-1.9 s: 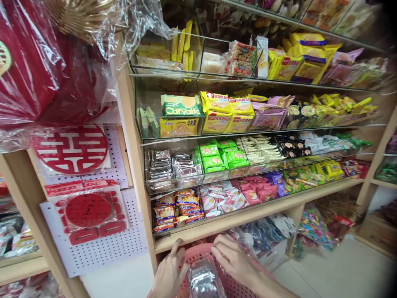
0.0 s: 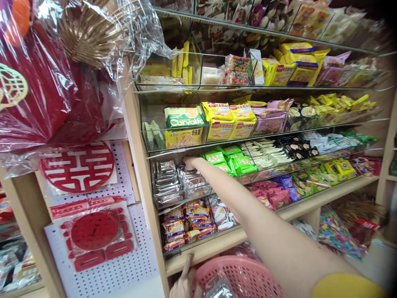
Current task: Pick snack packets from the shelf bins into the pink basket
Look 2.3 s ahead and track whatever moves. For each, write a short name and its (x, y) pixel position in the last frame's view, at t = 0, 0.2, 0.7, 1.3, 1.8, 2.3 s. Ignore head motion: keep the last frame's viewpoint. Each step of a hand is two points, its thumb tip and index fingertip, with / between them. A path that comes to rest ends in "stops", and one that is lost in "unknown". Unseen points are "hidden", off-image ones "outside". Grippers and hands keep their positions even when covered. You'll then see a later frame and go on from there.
pink plastic basket: (236, 281) (236, 282) (239, 283) (252, 296) outside outside
silver snack packet: hidden hidden hidden (185, 164) (227, 285) outside
left hand: (194, 286)/(199, 279) (194, 287)/(198, 279) (194, 287)/(199, 279) (194, 285)/(198, 279) (199, 286)/(201, 283) (198, 285)/(200, 289)
right hand: (184, 169)/(183, 165) (183, 168)/(182, 163) (184, 161)/(179, 159) (186, 161)/(184, 162) (242, 279)/(231, 270) outside

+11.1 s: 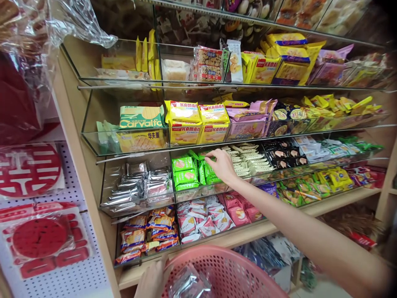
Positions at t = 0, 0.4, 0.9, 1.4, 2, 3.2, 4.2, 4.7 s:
pink plastic basket: (218, 277) (220, 278) (218, 279) (219, 279) (219, 279) (220, 288) outside outside
green snack packet: (203, 156) (203, 156) (196, 154) (194, 153) (196, 153) (211, 155) outside outside
right hand: (206, 158)/(205, 158) (203, 158)/(203, 158) (194, 156)/(196, 154) (192, 155)/(195, 154) (195, 152)/(197, 153) (215, 158)/(215, 157) outside outside

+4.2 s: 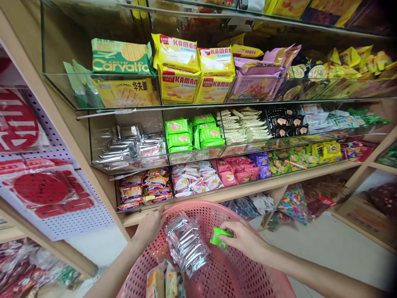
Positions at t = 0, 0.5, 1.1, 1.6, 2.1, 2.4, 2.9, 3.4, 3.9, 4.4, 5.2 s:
pink plastic basket: (208, 258) (206, 265) (205, 248) (205, 246) (206, 238) (208, 235) (203, 235) (203, 237) stops
green snack packet: (219, 238) (211, 286) (204, 272) (204, 271) hidden hidden hidden hidden hidden hidden hidden
left hand: (165, 214)/(163, 212) (165, 215)/(163, 212) (164, 215)/(162, 213) (163, 216)/(162, 213) (163, 215)/(162, 212) (164, 215)/(164, 215) (160, 217)/(158, 223) stops
right hand: (221, 236)/(224, 240) (217, 273)/(214, 271) (210, 282)/(210, 276) (201, 284)/(208, 279) unknown

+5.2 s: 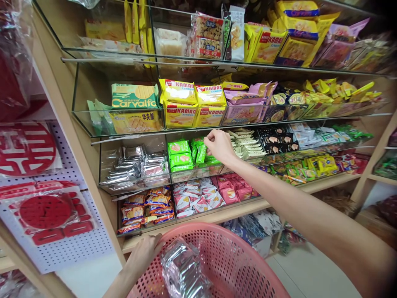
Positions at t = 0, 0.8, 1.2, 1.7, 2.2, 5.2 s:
pink plastic basket: (209, 267) (210, 269) (209, 269) (210, 271) (208, 280) (206, 263)
green snack packet: (201, 152) (204, 153) (206, 152) (209, 155) (224, 296) hidden
right hand: (206, 139)/(206, 143) (211, 142)/(213, 144) (214, 143)/(216, 146) (217, 147)/(220, 150) (221, 263)/(230, 269) (205, 294)/(209, 286)

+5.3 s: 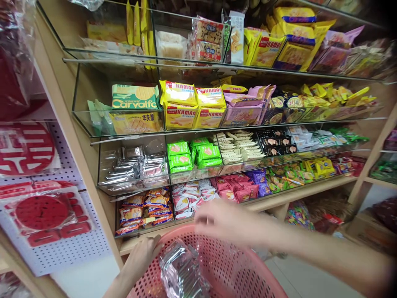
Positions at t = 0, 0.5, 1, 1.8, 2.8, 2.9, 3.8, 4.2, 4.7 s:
pink plastic basket: (208, 267) (205, 258) (206, 260) (207, 270) (207, 285) (207, 285) (205, 276) (206, 284) (206, 283)
green snack packet: (198, 153) (198, 153) (194, 150) (204, 149) hidden hidden outside outside hidden
right hand: (200, 229)/(202, 232) (193, 149)/(196, 150) (196, 146)/(196, 148) (213, 138)/(214, 145) outside outside outside outside outside

